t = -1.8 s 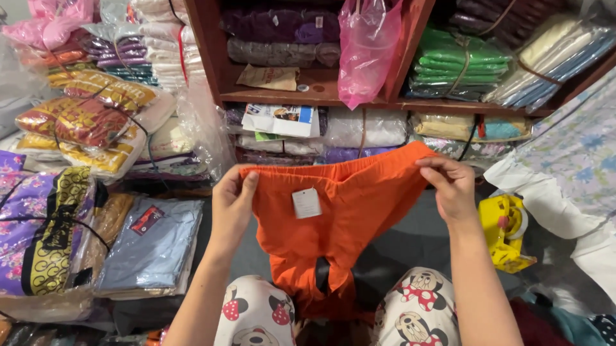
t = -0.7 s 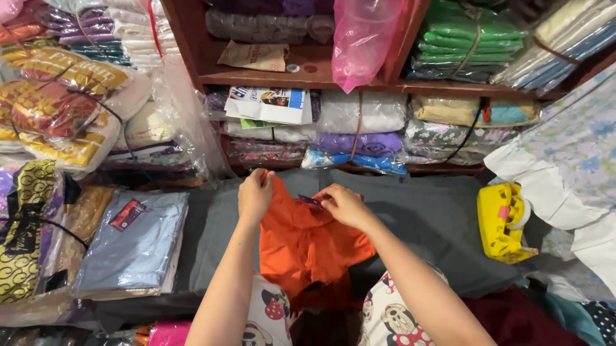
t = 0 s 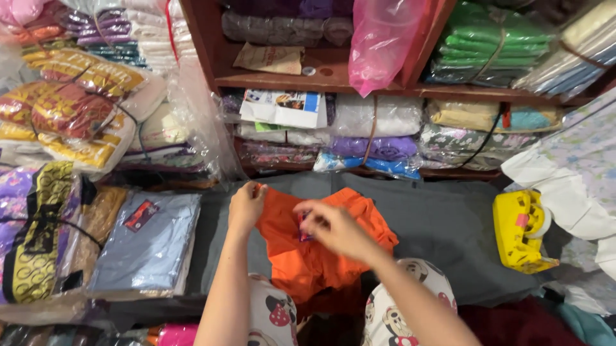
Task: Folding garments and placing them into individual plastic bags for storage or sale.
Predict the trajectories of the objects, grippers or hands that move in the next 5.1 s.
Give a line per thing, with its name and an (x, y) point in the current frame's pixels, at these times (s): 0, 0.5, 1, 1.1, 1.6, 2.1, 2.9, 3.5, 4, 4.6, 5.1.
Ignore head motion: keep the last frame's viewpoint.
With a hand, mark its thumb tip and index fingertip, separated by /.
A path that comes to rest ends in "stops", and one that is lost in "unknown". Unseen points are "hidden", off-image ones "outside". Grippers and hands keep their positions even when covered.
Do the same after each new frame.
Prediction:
orange leggings: (316, 252) (323, 242) (323, 243) (325, 243) (321, 243) (329, 228) (333, 250) (339, 249) (370, 279) (486, 216) (529, 192)
left hand: (266, 187)/(257, 188) (270, 185)/(263, 185) (276, 183)/(268, 181) (283, 185)/(276, 180) (291, 186)/(292, 181) (258, 173)/(258, 167) (310, 206)/(324, 194) (344, 199)/(337, 197) (387, 269)/(375, 253) (395, 274)/(398, 254) (401, 262)/(402, 253)

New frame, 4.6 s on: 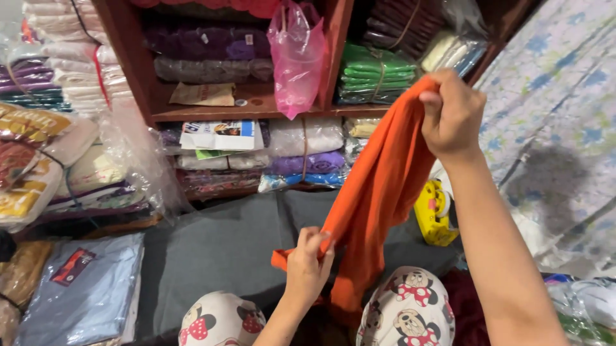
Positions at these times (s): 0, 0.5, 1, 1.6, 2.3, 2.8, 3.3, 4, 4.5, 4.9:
orange leggings: (377, 183) (400, 161) (422, 153) (426, 155) (423, 158) (298, 157) (264, 233) (258, 238) (263, 235) (271, 236)
left hand: (331, 250)/(330, 232) (336, 243)/(337, 236) (392, 325)/(387, 308) (366, 279)/(371, 266) (315, 281)/(322, 269) (125, 211)/(125, 179) (151, 276)/(150, 259) (106, 271)/(110, 258) (89, 227)/(89, 237) (135, 228)/(122, 225)
right hand: (421, 90)/(422, 83) (483, 56)/(474, 39) outside (541, 12)/(530, 29) (545, 24)/(548, 17) (455, 111)/(448, 107) (403, 217)/(396, 210) (391, 229)/(392, 225) stops

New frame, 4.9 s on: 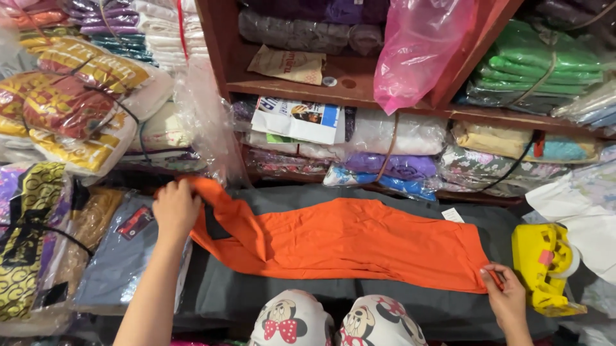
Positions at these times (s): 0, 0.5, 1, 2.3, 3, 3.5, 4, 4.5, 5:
orange leggings: (332, 240) (327, 240) (317, 243) (306, 244) (307, 242) (312, 243) (301, 245) (303, 246) (298, 248)
left hand: (198, 197)/(188, 191) (181, 203)/(175, 195) (116, 236)/(104, 230) (203, 209)/(208, 189) (160, 185)/(171, 163) (128, 243)/(128, 229) (89, 232)/(94, 219) (94, 250)/(111, 234) (87, 256)/(104, 233)
right hand: (483, 273)/(484, 269) (483, 273)/(484, 269) (483, 272)/(484, 268) (441, 287)/(445, 273) (450, 284)/(448, 276) (453, 284)/(450, 277) (459, 279)/(456, 277) (452, 283)/(450, 280) (451, 284)/(448, 280)

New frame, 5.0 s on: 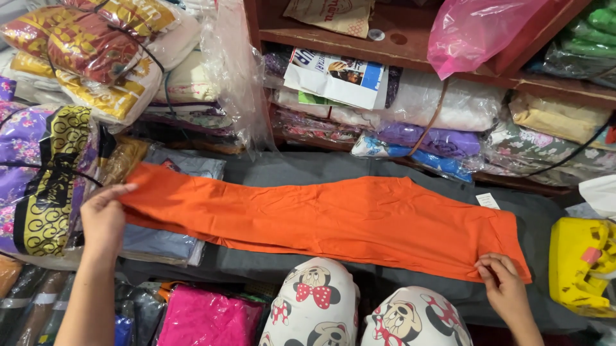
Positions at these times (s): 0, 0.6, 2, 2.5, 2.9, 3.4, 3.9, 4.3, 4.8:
orange leggings: (322, 219) (324, 220) (312, 210) (312, 206) (313, 210) (310, 210) stops
left hand: (115, 208)/(130, 186) (161, 204)/(136, 209) (120, 165)/(122, 181) (123, 159)/(108, 170) (127, 159)/(115, 171) (119, 152)/(119, 170) (107, 146)/(111, 156) (97, 149)/(104, 153) (121, 136)/(120, 139)
right hand: (480, 270)/(478, 266) (457, 251)/(459, 249) (407, 260)/(407, 257) (423, 247)/(427, 228) (440, 218)/(445, 206) (403, 180)/(399, 169) (405, 207)/(405, 202) (404, 216)/(405, 205) (379, 218)/(385, 190)

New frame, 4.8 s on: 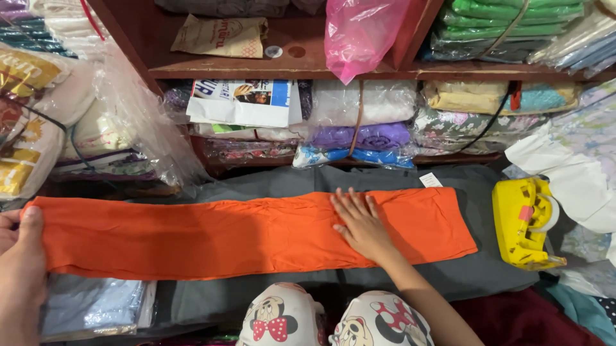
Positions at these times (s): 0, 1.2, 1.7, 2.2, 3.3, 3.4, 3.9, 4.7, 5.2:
orange leggings: (258, 235) (359, 232) (358, 233) (355, 232) (407, 219) (412, 225) (409, 220) (413, 227) (423, 229)
left hand: (28, 212)/(29, 216) (296, 211)/(291, 199) (271, 211)/(265, 202) (271, 230)/(258, 235) (427, 239)/(433, 224) (414, 236)/(418, 213) (398, 249)/(401, 209) (377, 223)/(364, 217) (415, 236)/(407, 214)
right hand: (335, 225)/(335, 197) (421, 207)/(425, 202) (429, 212)/(433, 211) (388, 240)/(395, 212) (452, 211)/(453, 203) (454, 209)/(455, 199) (435, 219)/(446, 194) (408, 219)/(398, 193) (456, 221)/(459, 204)

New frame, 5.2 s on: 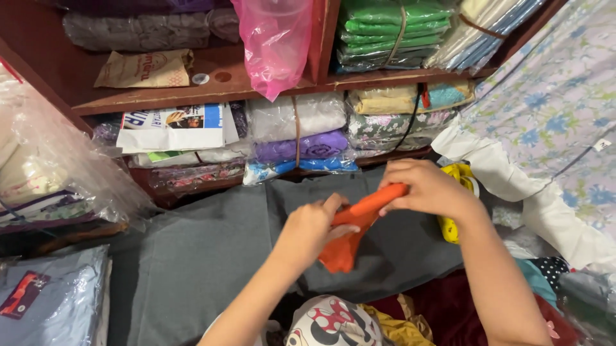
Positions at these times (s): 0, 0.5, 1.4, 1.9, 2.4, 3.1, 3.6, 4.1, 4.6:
orange leggings: (358, 221) (356, 168) (335, 231) (336, 232) (341, 232) (338, 235) (341, 234) stops
left hand: (349, 228)/(341, 209) (320, 156)/(330, 147) (314, 231)/(298, 224) (309, 231)/(299, 229) (312, 230)/(302, 229) (317, 228)/(303, 231) (319, 192)/(313, 187) (322, 223)/(302, 204) (302, 263)/(305, 243)
right hand: (385, 210)/(386, 195) (386, 173)/(399, 163) (360, 215)/(369, 222) (365, 218)/(373, 220) (367, 222)/(381, 221) (368, 257)/(381, 237) (367, 269)/(366, 275) (374, 262)/(384, 244) (377, 261)/(388, 243)

